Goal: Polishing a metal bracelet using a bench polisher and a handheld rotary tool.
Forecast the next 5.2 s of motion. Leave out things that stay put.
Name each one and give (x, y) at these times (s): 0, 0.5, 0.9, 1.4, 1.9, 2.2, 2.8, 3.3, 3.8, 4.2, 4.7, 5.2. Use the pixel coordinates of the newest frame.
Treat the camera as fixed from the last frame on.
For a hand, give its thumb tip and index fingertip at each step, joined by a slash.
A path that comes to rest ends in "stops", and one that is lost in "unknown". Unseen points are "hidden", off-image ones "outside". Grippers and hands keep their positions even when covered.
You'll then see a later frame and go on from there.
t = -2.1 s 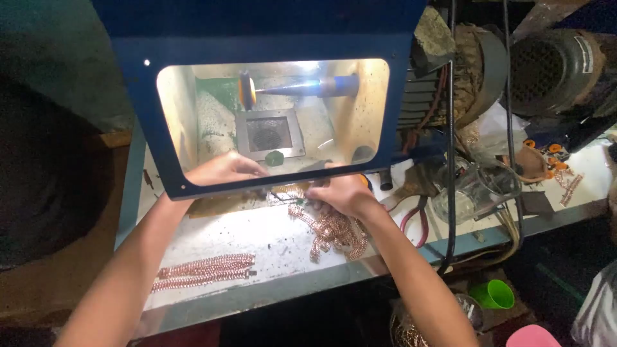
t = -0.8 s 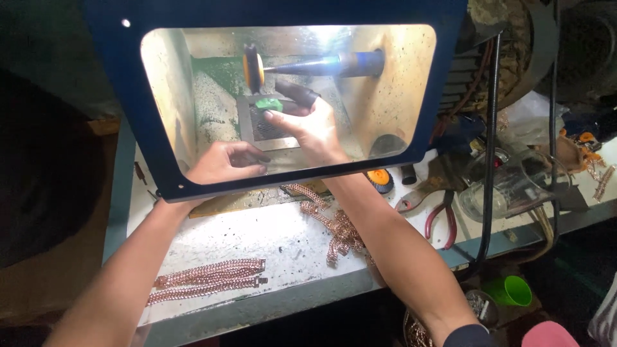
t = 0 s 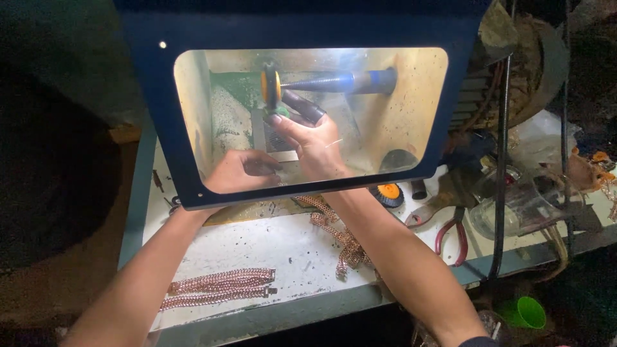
green polishing compound lump: (281, 112) (283, 110) (285, 109) (293, 166) hidden hidden hidden hidden (288, 164) stops
rose-gold chain bracelet: (301, 199) (285, 179) (284, 179) (282, 178) (277, 147) (275, 137) (273, 118) stops
left hand: (281, 180)/(283, 164) (279, 176)/(283, 162) (275, 174)/(281, 161) (274, 172)/(277, 154) (277, 138)/(267, 123) (272, 124)/(262, 110) (266, 110)/(263, 102) (269, 107)/(265, 101) stops
right hand: (267, 118)/(285, 94) (274, 119)/(294, 91) (277, 119)/(297, 92) (291, 171)/(300, 150) (270, 153)/(268, 155) (267, 143)/(264, 146) (266, 116)/(265, 116) (268, 117)/(265, 115) (266, 121)/(266, 113) (268, 115)/(263, 117) stops

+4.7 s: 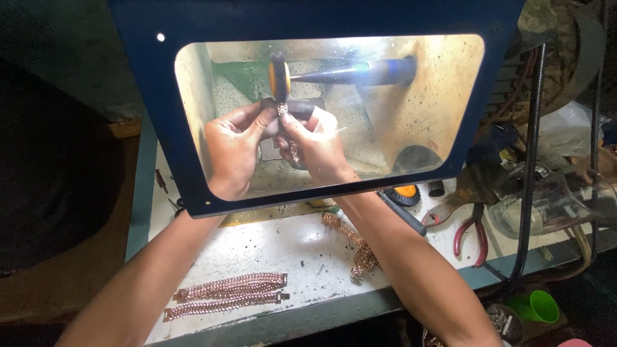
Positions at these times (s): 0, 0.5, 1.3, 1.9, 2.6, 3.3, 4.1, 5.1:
left hand: (280, 105)/(272, 98) (282, 103)/(274, 94) (276, 102)/(269, 94) (278, 101)/(269, 93) (273, 102)/(266, 93) (271, 101)/(266, 92) (275, 103)/(268, 93) (278, 129)/(272, 110)
right hand: (279, 112)/(275, 112) (280, 115)/(276, 109) (281, 117)/(277, 113) (280, 119)/(279, 115) (277, 108)/(274, 116) (277, 109)/(276, 116) (281, 107)/(290, 123) (279, 137)/(285, 147)

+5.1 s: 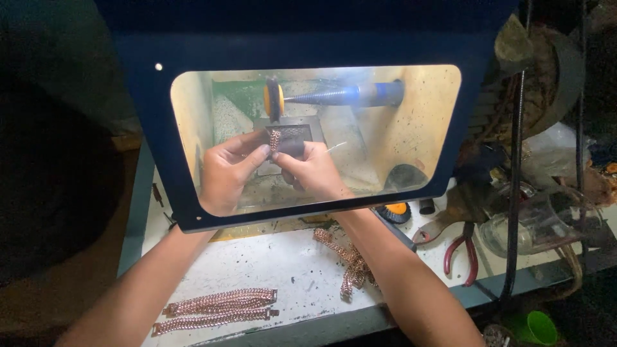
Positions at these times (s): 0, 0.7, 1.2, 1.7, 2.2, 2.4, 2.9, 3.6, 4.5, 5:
rose-gold chain bracelet: (275, 142) (286, 165) (285, 152) (279, 137) (280, 124) (282, 123) (284, 121) (283, 123) (277, 139) (275, 129)
left hand: (270, 147)/(265, 129) (282, 168)/(287, 143) (274, 155)/(271, 133) (271, 138)/(264, 121) (270, 126)/(264, 116) (272, 125)/(265, 115) (268, 125)/(263, 115) (269, 126)/(263, 118) (268, 148)/(255, 115) (266, 135)/(249, 105)
right hand: (272, 155)/(277, 165) (287, 160)/(283, 137) (277, 155)/(280, 140) (283, 139)/(287, 147) (285, 126)/(292, 133) (288, 122)/(297, 128) (290, 120)/(305, 128) (288, 122)/(307, 131) (285, 136)/(298, 146) (289, 130)/(289, 137)

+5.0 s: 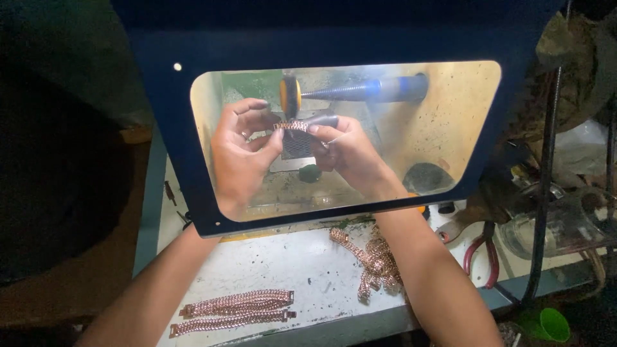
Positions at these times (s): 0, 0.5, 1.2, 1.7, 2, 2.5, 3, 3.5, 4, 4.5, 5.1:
rose-gold chain bracelet: (292, 126) (296, 118) (292, 119) (288, 139) (290, 127) (296, 121) (290, 129) (293, 131) (300, 120) (291, 131) (295, 120)
left hand: (284, 132)/(266, 101) (280, 120)/(258, 97) (273, 123)/(257, 102) (288, 147)/(276, 118) (286, 131)/(271, 106) (280, 118)/(264, 102) (279, 133)/(266, 109) (289, 136)/(274, 104) (284, 122)/(262, 94) (287, 142)/(267, 101) (277, 126)/(258, 90)
right hand: (307, 127)/(307, 134) (302, 120)/(323, 131) (299, 123)/(316, 131) (301, 141)/(296, 144) (304, 128)/(305, 136) (304, 124)/(322, 130) (301, 130)/(309, 140) (304, 132)/(308, 140) (307, 121)/(324, 129) (302, 130)/(304, 137) (304, 119)/(316, 131)

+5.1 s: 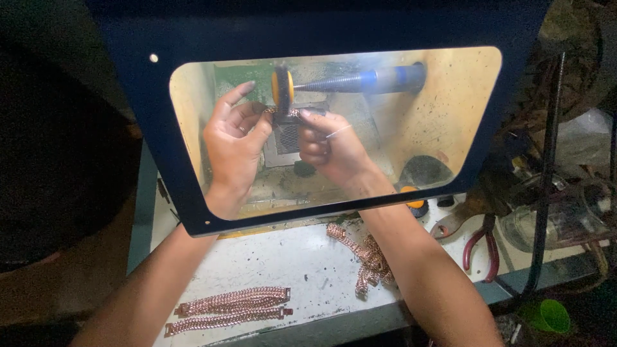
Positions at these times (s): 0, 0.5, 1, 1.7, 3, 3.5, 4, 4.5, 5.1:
rose-gold chain bracelet: (288, 113) (273, 116) (281, 119) (290, 113) (292, 136) (305, 154) (280, 142) (281, 135) (295, 115)
left hand: (270, 119)/(250, 82) (260, 121)/(249, 92) (280, 125)/(261, 100) (268, 110)/(246, 95) (296, 151)/(290, 122) (298, 154)/(305, 139) (276, 139)/(275, 128) (275, 129)/(272, 114) (282, 111)/(275, 104)
right hand: (298, 112)/(310, 124) (289, 119)/(308, 127) (291, 118)/(304, 131) (297, 116)/(300, 122) (296, 140)/(296, 157) (295, 157)/(301, 170) (274, 162)/(280, 134) (285, 137)/(288, 146) (303, 110)/(320, 124)

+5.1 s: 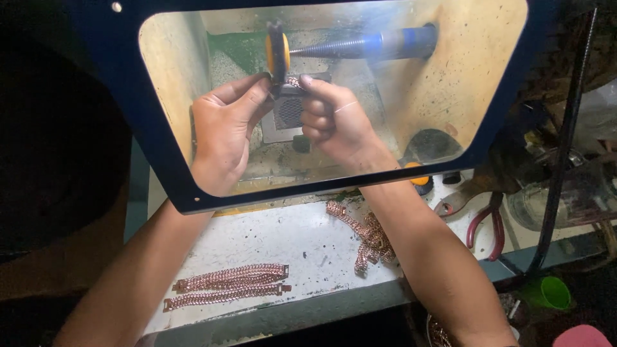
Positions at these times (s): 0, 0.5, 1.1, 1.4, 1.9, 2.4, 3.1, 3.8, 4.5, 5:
rose-gold chain bracelet: (291, 83) (290, 81) (290, 81) (286, 85) (286, 101) (297, 106) (279, 82) (272, 95) (285, 98) (289, 80)
left hand: (277, 78)/(270, 71) (264, 79)/(266, 69) (265, 74)/(260, 68) (261, 80)/(257, 71) (275, 105)/(265, 84) (271, 105)/(273, 94) (251, 85)/(255, 76) (241, 95)/(248, 88) (268, 90)/(263, 84) (254, 76)/(249, 72)
right hand: (300, 77)/(319, 93) (301, 77)/(308, 88) (296, 76)/(319, 93) (292, 81)/(314, 99) (302, 98)/(303, 110) (312, 92)/(317, 114) (293, 80)/(309, 93) (292, 99)/(298, 105) (298, 91)/(298, 104) (306, 74)/(309, 87)

